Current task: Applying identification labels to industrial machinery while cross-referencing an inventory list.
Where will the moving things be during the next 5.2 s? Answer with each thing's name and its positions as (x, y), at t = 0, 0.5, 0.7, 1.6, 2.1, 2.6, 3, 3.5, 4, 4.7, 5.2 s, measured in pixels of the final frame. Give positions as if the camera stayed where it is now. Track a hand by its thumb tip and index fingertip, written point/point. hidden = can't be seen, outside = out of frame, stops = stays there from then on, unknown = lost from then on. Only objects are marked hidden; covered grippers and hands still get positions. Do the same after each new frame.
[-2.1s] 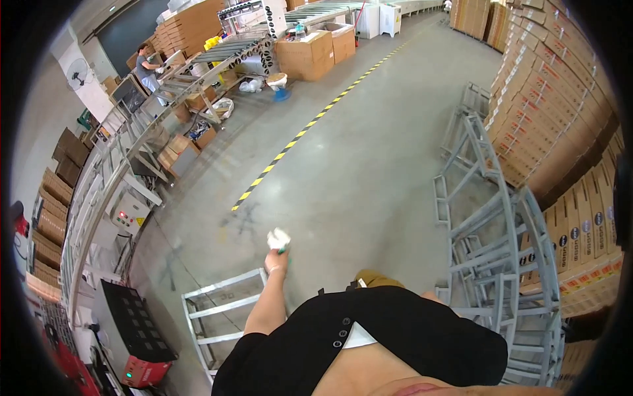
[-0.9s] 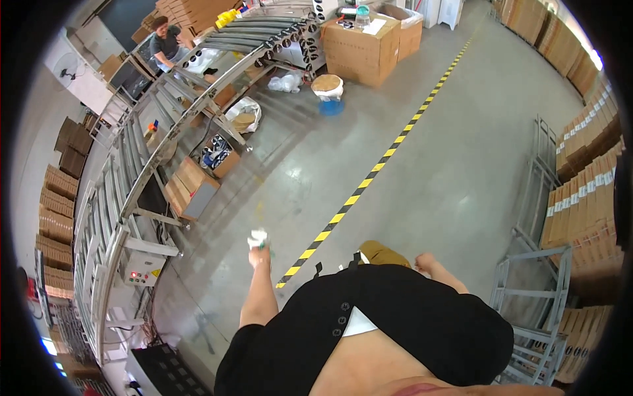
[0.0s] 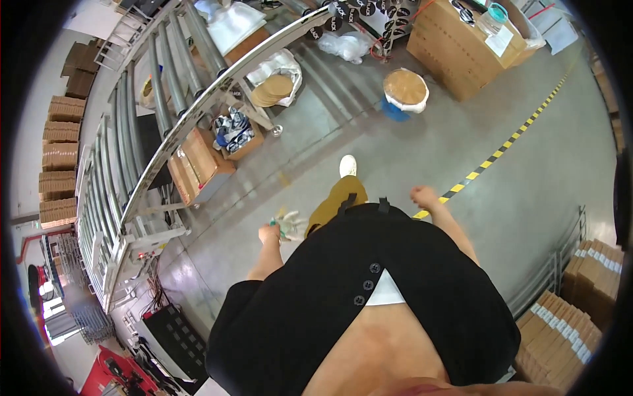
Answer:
white work gloves with green cuffs: (289, 227) (380, 60) (436, 43) (506, 53) (505, 53) (505, 53) (504, 51) (505, 44) (503, 50) hidden hidden
white sheet of printed labels: (500, 41) (500, 41) (500, 41) (500, 41) (500, 41) (500, 41) (500, 41) (506, 34) (521, 34) outside outside
left hand: (280, 220)/(273, 223) (366, 67)/(361, 66) (414, 43)/(410, 42) (485, 51)/(484, 51) (420, 92)/(420, 97) (419, 4)/(420, 4) (443, 48)/(444, 49) (492, 57)/(500, 60) (484, 51)/(485, 52) outside outside
right hand: (413, 195)/(413, 197) (436, 136)/(435, 146) (441, 106)/(446, 118) (493, 118)/(494, 126) (488, 122)/(495, 136) (494, 116)/(494, 117) (512, 59)/(515, 64) (502, 43)/(506, 50) (527, 40)/(526, 42) (523, 8)/(520, 4) outside

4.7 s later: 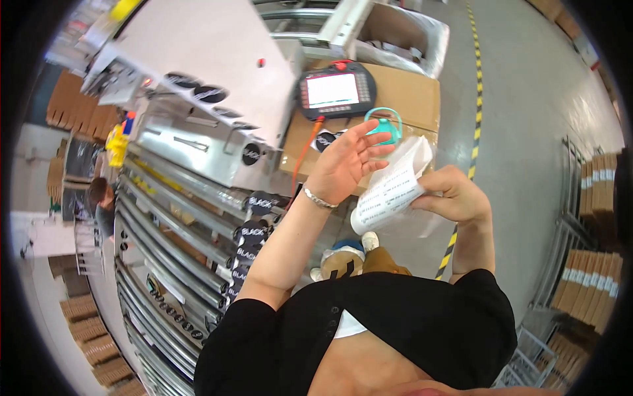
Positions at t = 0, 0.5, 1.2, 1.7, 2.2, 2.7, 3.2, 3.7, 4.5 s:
white sheet of printed labels: (393, 186) (292, 227) (298, 221) (302, 202) (305, 212) (324, 213) (334, 203) (326, 221) (306, 205)
left hand: (343, 128)/(376, 124) (186, 269)/(187, 262) (183, 282)/(185, 249) (194, 246)/(204, 212) (214, 243)/(216, 226) (230, 259)/(238, 235) (247, 255)/(248, 252) (262, 239)/(254, 222) (179, 263)/(211, 231)
right hand: (417, 207)/(410, 192) (269, 289)/(256, 274) (223, 258)/(218, 248) (233, 222)/(229, 213) (237, 229)/(234, 220) (259, 238)/(257, 232) (267, 242)/(266, 238) (274, 256)/(273, 247) (208, 236)/(191, 204)

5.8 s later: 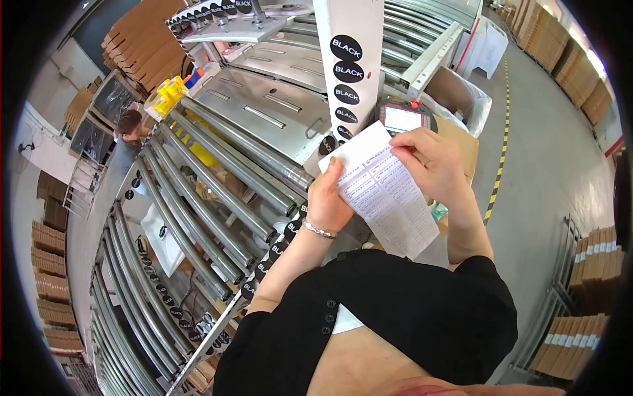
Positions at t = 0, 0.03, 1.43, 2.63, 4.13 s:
white sheet of printed labels: (384, 190) (383, 189) (365, 175) (360, 173) (361, 183)
left hand: (334, 157)/(357, 146) (334, 158)/(357, 146) (311, 156)/(330, 148) (291, 148)/(318, 131) (313, 170)/(325, 159)
right hand: (399, 150)/(397, 141) (399, 150)/(397, 141) outside (354, 126)/(346, 116) (354, 7)/(359, 1)

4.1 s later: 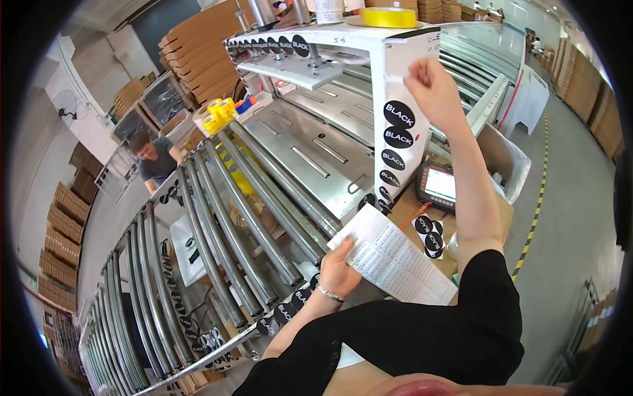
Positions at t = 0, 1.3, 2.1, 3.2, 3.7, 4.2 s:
white sheet of printed labels: (391, 257) (378, 247) (381, 255) (377, 252) (370, 247) (370, 258)
small white label: (395, 78) (388, 49) stops
small white label: hidden hidden (370, 227) (390, 54) stops
left hand: (348, 238)/(361, 228) (333, 228)/(345, 214) (334, 239)/(347, 219) (328, 232)/(340, 220) (320, 229)/(333, 217) (348, 261)/(355, 235)
right hand: (408, 79)/(413, 72) (386, 202)/(373, 187) (384, 221)/(381, 212) (378, 55)/(401, 49) (376, 110)/(380, 103) (383, 234)/(379, 228)

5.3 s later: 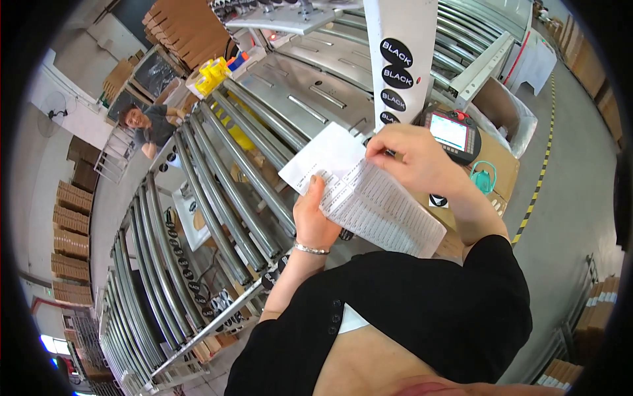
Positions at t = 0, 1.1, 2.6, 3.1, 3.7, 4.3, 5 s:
white sheet of printed labels: (364, 193) (361, 187) (362, 188) (354, 182) (366, 192) (364, 189) (363, 186)
small white label: (356, 168) outside hidden hidden outside stops
small white label: hidden hidden (352, 160) (348, 160) (392, 2) stops
left hand: (316, 177)/(331, 159) (312, 174)/(323, 159) (303, 169)/(321, 150) (303, 165)/(317, 148) (302, 170)/(314, 152) unknown
right hand: (376, 159)/(375, 152) outside (367, 152)/(355, 141) (368, 148)/(367, 145) (384, 5)/(407, 0) (380, 49)/(382, 42) (372, 146)/(362, 139)

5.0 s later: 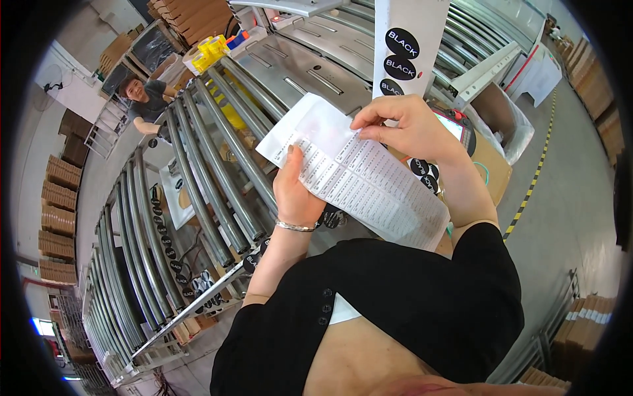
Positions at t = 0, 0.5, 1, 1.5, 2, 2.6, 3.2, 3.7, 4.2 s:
small white label: (346, 145) (385, 46) outside stops
small white label: hidden hidden hidden hidden hidden (358, 144) (358, 148) (356, 140) (407, 7)
right hand: (368, 133)/(358, 125) (366, 156)/(363, 150) (397, 5)/(420, 1) (390, 0)/outside (385, 68)/(382, 59) (367, 133)/(357, 124) (374, 139)/(366, 132) (383, 137)/(385, 136) (398, 9)/(419, 5)

